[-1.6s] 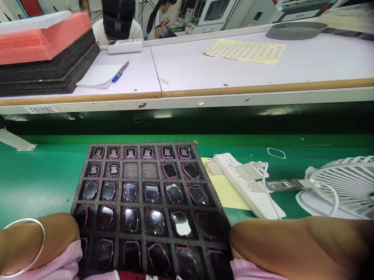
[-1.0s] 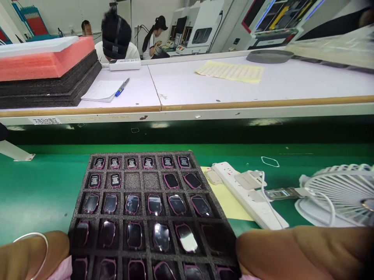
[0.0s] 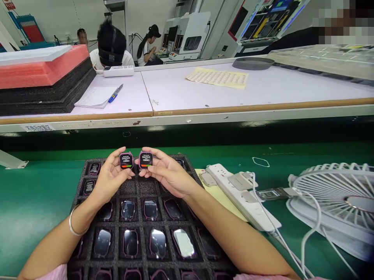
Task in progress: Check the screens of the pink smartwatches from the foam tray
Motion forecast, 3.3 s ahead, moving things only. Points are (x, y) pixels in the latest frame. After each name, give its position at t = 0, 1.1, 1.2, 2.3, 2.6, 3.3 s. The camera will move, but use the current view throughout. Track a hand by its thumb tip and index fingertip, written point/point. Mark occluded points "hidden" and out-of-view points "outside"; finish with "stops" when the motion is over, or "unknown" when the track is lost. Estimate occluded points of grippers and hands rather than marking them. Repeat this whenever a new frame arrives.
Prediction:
pink smartwatch: (126, 160) (132, 161) (131, 155) hidden hidden (125, 171)
pink smartwatch: (146, 159) (149, 158) (150, 151) hidden hidden (145, 169)
left hand: (133, 169)/(125, 149) (131, 163)/(131, 151) (129, 155)/(131, 142) unknown
right hand: (145, 169)/(142, 150) (146, 163)/(144, 149) (148, 152)/(144, 140) unknown

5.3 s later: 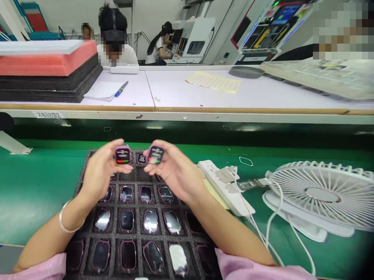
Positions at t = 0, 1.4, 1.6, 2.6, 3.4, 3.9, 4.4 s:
pink smartwatch: (122, 155) (128, 172) stops
pink smartwatch: (155, 155) (145, 166) (144, 165) hidden (144, 177) stops
pink smartwatch: hidden hidden hidden (166, 172) (123, 155) (123, 161) (121, 162)
pink smartwatch: (181, 174) (181, 174) (181, 174) (180, 173) (136, 158) (139, 161) (139, 163)
left hand: (119, 150)/(125, 145) (129, 177)/(132, 164) (128, 176)/(130, 164) (166, 180)/(166, 175) (129, 159)/(129, 148) (128, 164)/(127, 153) (127, 165)/(125, 154)
right hand: (165, 150)/(153, 147) (145, 165)/(140, 159) (145, 172)/(140, 158) (176, 176)/(177, 174) (138, 161)/(134, 150) (143, 165)/(137, 153) (142, 167)/(135, 156)

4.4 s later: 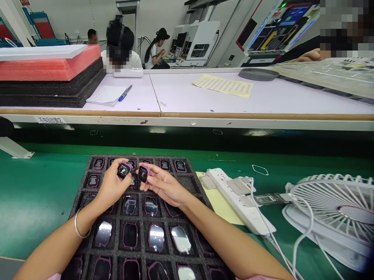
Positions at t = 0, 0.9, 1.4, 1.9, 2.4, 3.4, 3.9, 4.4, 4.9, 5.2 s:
pink smartwatch: (123, 170) (129, 175) (130, 175) (132, 178) (131, 178) (130, 177) (130, 178) (130, 176) (124, 174) (124, 174)
pink smartwatch: (143, 173) (144, 171) (147, 172) (141, 177) (140, 179) (139, 179) (139, 182) (140, 178) stops
left hand: (130, 174)/(128, 161) (131, 179)/(134, 168) (131, 179)/(133, 168) (134, 183)/(134, 170) (134, 184)/(134, 170) (134, 183)/(134, 170) (134, 182)/(134, 171) (134, 182)/(134, 169) (128, 178)/(129, 167) (129, 177)/(129, 166)
right hand: (146, 178)/(139, 164) (147, 178)/(141, 164) (147, 177)/(141, 164) (147, 176)/(142, 163) (148, 177)/(144, 169) (147, 180)/(143, 172) (146, 181)/(142, 173) (146, 180)/(140, 170) stops

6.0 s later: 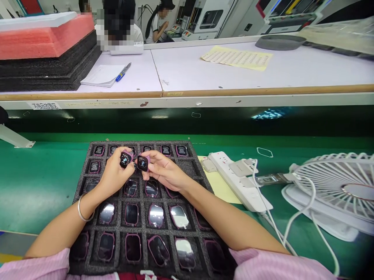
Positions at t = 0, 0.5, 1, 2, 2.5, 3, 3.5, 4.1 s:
pink smartwatch: (125, 159) (124, 158) (124, 158) (125, 158) (125, 159) (130, 154) (131, 157) (133, 157)
pink smartwatch: (143, 163) (144, 162) (144, 162) (145, 162) (145, 163) (152, 151) (149, 155) (148, 155)
left hand: (131, 163)/(131, 151) (131, 162)/(129, 150) (130, 162)/(130, 151) (132, 162)/(131, 149) (132, 161)/(131, 150) (128, 148)/(130, 144) (133, 157)/(132, 148) (135, 161)/(134, 150)
right hand: (149, 167)/(142, 156) (149, 165)/(142, 154) (150, 166)/(143, 155) (150, 164)/(142, 154) (149, 165)/(143, 155) (154, 145)/(149, 144) (147, 159)/(144, 147) (146, 159)/(143, 147)

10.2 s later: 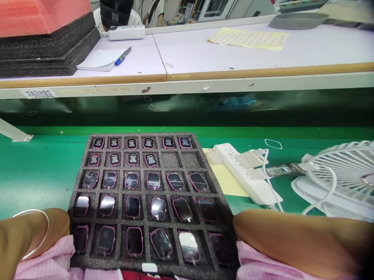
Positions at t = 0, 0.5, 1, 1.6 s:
pink smartwatch: hidden (127, 144) (125, 132) (136, 137)
pink smartwatch: hidden hidden (227, 136) (154, 137)

